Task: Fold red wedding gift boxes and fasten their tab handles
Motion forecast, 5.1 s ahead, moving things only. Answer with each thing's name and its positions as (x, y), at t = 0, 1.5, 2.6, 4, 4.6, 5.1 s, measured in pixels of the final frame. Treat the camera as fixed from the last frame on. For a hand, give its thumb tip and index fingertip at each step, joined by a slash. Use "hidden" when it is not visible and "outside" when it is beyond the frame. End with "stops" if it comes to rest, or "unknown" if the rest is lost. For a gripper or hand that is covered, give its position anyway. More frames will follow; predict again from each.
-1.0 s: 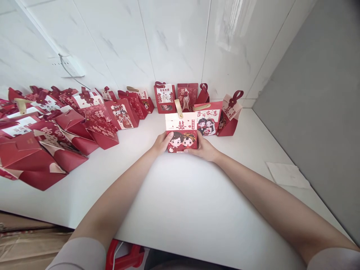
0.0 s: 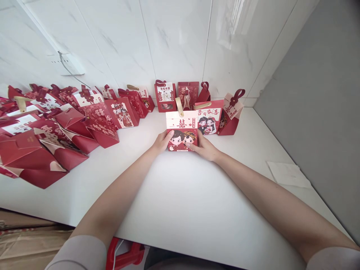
left hand: (174, 131)/(178, 131) (173, 131)/(177, 131) (185, 151)/(173, 117) (182, 135)/(166, 118) (184, 138)/(168, 119) (185, 140)/(171, 119)
right hand: (187, 145)/(189, 128) (186, 146)/(189, 131) (186, 150)/(182, 134) (192, 145)/(192, 148) (192, 147)/(193, 150) (191, 147)/(193, 152)

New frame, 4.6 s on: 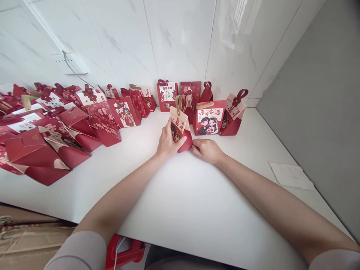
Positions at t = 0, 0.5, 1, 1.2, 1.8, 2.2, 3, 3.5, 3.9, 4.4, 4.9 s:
red cartoon couple gift box with cream flap and gold handle: (181, 130) (182, 132) (182, 132) (182, 132) (184, 132) (183, 133) (190, 135) (193, 136) (192, 137) (193, 135) (189, 132)
left hand: (186, 138)/(171, 118) (187, 139)/(173, 118) (186, 141)/(174, 118) (187, 141)/(174, 118) (189, 142)/(176, 118) (185, 142)/(180, 120) (192, 148)/(186, 122) (195, 151)/(187, 123) (191, 145)/(192, 126) (192, 146)/(199, 129) (197, 150)/(210, 137)
right hand: (193, 147)/(194, 150) (192, 147)/(194, 152) (191, 147)/(194, 152) (191, 147)/(194, 152) (191, 145)/(195, 152) (190, 147)/(196, 155) (194, 143)/(197, 149) (196, 142)/(197, 147) (194, 145)/(198, 151) (196, 144)/(196, 149) (199, 139)/(199, 137)

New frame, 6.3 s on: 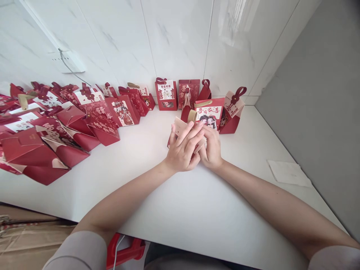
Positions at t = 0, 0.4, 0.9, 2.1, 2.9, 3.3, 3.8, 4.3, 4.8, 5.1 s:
left hand: (196, 149)/(205, 133) (193, 144)/(201, 130) (194, 144)/(176, 120) (190, 145)/(180, 123) (188, 141)/(182, 122) (191, 144)/(182, 121) (189, 144)/(181, 121) (191, 144)/(181, 121) (181, 134)/(181, 123) (180, 136)/(181, 122)
right hand: (198, 140)/(195, 128) (198, 136)/(195, 125) (197, 136)/(186, 126) (196, 136)/(188, 131) (190, 141)/(201, 118) (193, 140)/(190, 127) (194, 138)/(190, 129) (197, 138)/(193, 128) (185, 147)/(190, 123) (183, 152)/(189, 124)

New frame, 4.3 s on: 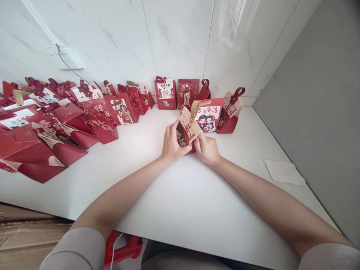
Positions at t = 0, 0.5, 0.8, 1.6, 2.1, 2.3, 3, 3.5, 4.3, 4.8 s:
red cartoon couple gift box with cream flap and gold handle: (188, 131) (181, 133) (180, 135) (171, 125) (174, 131) (178, 133) (178, 132) (171, 129) stops
left hand: (190, 143)/(180, 120) (180, 134)/(180, 122) (179, 135)/(180, 121) (163, 127)/(169, 125) unknown
right hand: (196, 137)/(192, 128) (183, 146)/(189, 122) (182, 151)/(188, 124) (188, 146)/(188, 124) (191, 140)/(188, 129) (192, 138)/(191, 126) (185, 145)/(192, 124) (185, 146)/(182, 139) (187, 145)/(183, 142) (187, 147)/(183, 144)

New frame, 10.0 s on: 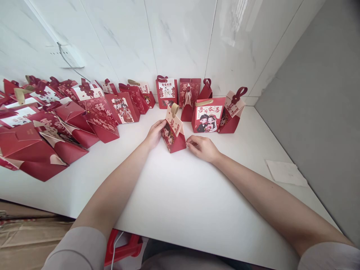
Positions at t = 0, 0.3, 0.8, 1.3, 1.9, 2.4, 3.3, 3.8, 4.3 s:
red cartoon couple gift box with cream flap and gold handle: (174, 131) (174, 131) (174, 131) (174, 132) (174, 132) (174, 132) (178, 132) (183, 138) (184, 137)
left hand: (167, 121)/(168, 122) (168, 123)/(169, 123) (168, 123)/(169, 124) (168, 123)/(169, 124) (168, 123)/(169, 124) (168, 123)/(169, 124) (167, 123)/(170, 126) (167, 131)/(172, 131) (168, 131)/(173, 130)
right hand: (189, 145)/(187, 146) (188, 146)/(187, 147) (188, 146)/(187, 147) (188, 146)/(187, 147) (188, 146)/(187, 147) (188, 146)/(187, 148) (188, 142)/(189, 147) (193, 135)/(194, 142) (193, 135)/(193, 140)

